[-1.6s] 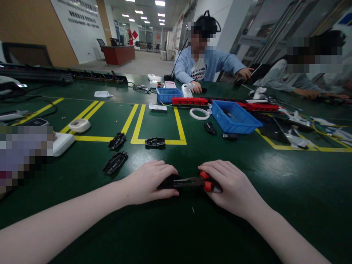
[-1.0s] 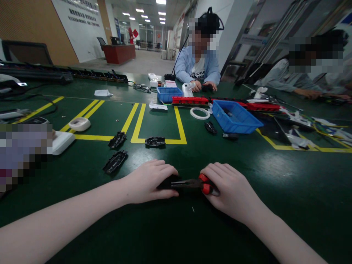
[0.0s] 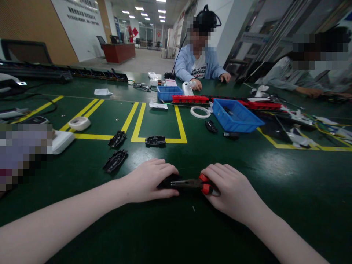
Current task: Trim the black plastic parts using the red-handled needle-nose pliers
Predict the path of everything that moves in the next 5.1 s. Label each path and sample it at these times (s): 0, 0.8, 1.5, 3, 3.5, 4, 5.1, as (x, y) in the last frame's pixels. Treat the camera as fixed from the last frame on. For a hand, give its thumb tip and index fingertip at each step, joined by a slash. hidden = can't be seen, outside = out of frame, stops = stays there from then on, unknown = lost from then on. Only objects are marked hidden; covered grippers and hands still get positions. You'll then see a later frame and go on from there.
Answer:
red-handled needle-nose pliers: (201, 184) (202, 184) (206, 179) (202, 183) stops
right hand: (209, 186)/(202, 179) (211, 183)/(202, 176) (215, 181)/(207, 173) (210, 184)/(202, 177) (212, 185)/(204, 179) stops

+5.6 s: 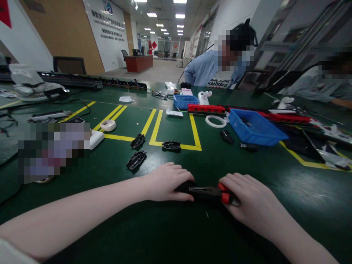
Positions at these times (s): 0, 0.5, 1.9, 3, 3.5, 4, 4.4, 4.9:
red-handled needle-nose pliers: (219, 192) (216, 193) (220, 186) (220, 182) (216, 186) (222, 186) (220, 184) (215, 184)
left hand: (193, 201)/(192, 184) (192, 200)/(193, 185) (192, 198)/(195, 183) (211, 246)/(217, 237) unknown
right hand: (230, 196)/(221, 188) (228, 196)/(218, 188) (228, 189)/(221, 181) (226, 185)/(220, 175) (222, 188)/(215, 177) (222, 188)/(218, 176) (214, 188)/(217, 180) (216, 188)/(213, 171)

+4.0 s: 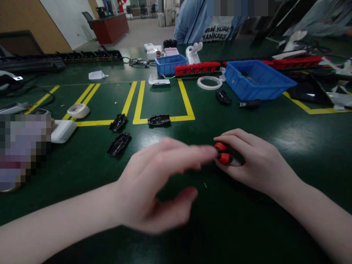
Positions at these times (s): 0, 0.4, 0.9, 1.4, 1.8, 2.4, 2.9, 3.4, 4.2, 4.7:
red-handled needle-nose pliers: (221, 153) (219, 151) (213, 152) (210, 159) (207, 158) (208, 159) (208, 159) (207, 159) (209, 160) (212, 159)
black plastic part: (179, 158) (179, 158) (184, 165) (182, 164) (180, 164) (180, 165) (179, 164) (179, 164) (178, 165) (179, 161)
left hand: (186, 176)/(200, 137) (180, 167)/(183, 151) (186, 173)/(185, 157) (185, 174)/(182, 159) (186, 173)/(181, 159) (186, 175)/(181, 159) (186, 173)/(182, 159) (187, 173)/(183, 159) (189, 178)/(180, 160) (188, 180)/(178, 156)
right hand: (221, 156)/(216, 143) (212, 157)/(215, 147) (214, 156)/(210, 139) (207, 168)/(215, 148) (205, 166)/(212, 147) (206, 165)/(212, 148) (207, 164)/(211, 145) (205, 167)/(212, 149) (214, 156)/(213, 151) (220, 151)/(217, 150)

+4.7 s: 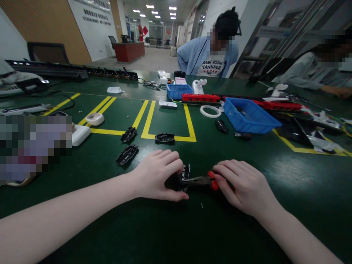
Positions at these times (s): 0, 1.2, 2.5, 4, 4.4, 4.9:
black plastic part: (181, 178) (177, 179) (176, 180) (177, 182) (177, 183) (176, 185)
left hand: (187, 197)/(180, 174) (186, 198)/(191, 165) (186, 197)/(191, 165) (188, 201)/(194, 164) (188, 200)/(192, 165) (185, 199)/(190, 171)
right hand: (216, 174)/(213, 172) (220, 171)/(217, 169) (216, 175)/(214, 172) (214, 183)/(210, 176) (216, 185)/(209, 178) (213, 185)/(206, 177)

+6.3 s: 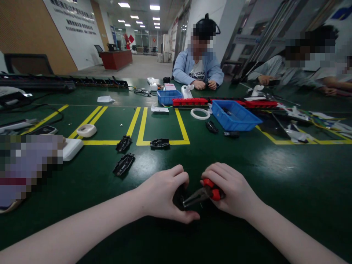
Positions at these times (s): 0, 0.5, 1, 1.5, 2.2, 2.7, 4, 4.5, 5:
red-handled needle-nose pliers: (208, 191) (214, 176) (207, 179) (207, 179) (206, 180) (206, 180) (205, 182) (205, 180) (210, 180)
black plastic part: (181, 198) (192, 182) (188, 181) (187, 181) (187, 180) (188, 180) (188, 182) (188, 180) (190, 179)
left hand: (194, 217)/(183, 190) (206, 195)/(196, 180) (202, 194)/(191, 180) (203, 194)/(191, 179) (201, 194)/(190, 181) (202, 193)/(193, 179) (201, 193)/(193, 181) (202, 191)/(194, 180) (202, 194)/(198, 177)
right hand: (209, 184)/(203, 180) (215, 173)/(212, 172) (210, 179)/(206, 173) (209, 179)/(207, 175) (210, 182)/(206, 175) (210, 182)/(208, 177) (208, 184)/(209, 181) (208, 183)/(210, 181) (212, 185)/(217, 184)

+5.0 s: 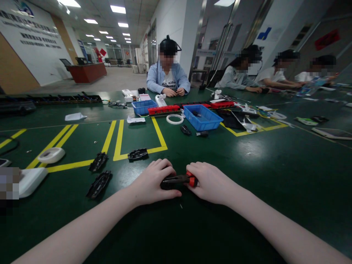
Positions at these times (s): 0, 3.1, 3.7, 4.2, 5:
red-handled needle-nose pliers: (186, 179) (190, 168) (188, 165) (187, 172) (184, 179)
black plastic part: (168, 183) (165, 184) (158, 179) (158, 180) (159, 189)
left hand: (180, 194)/(175, 179) (168, 161)/(164, 151) (168, 182)/(165, 158) (166, 184)/(158, 177) (163, 187)/(159, 186)
right hand: (188, 183)/(192, 181) (192, 169)/(189, 167) (182, 171)/(183, 158) (181, 181)/(186, 169) (183, 182)/(184, 174)

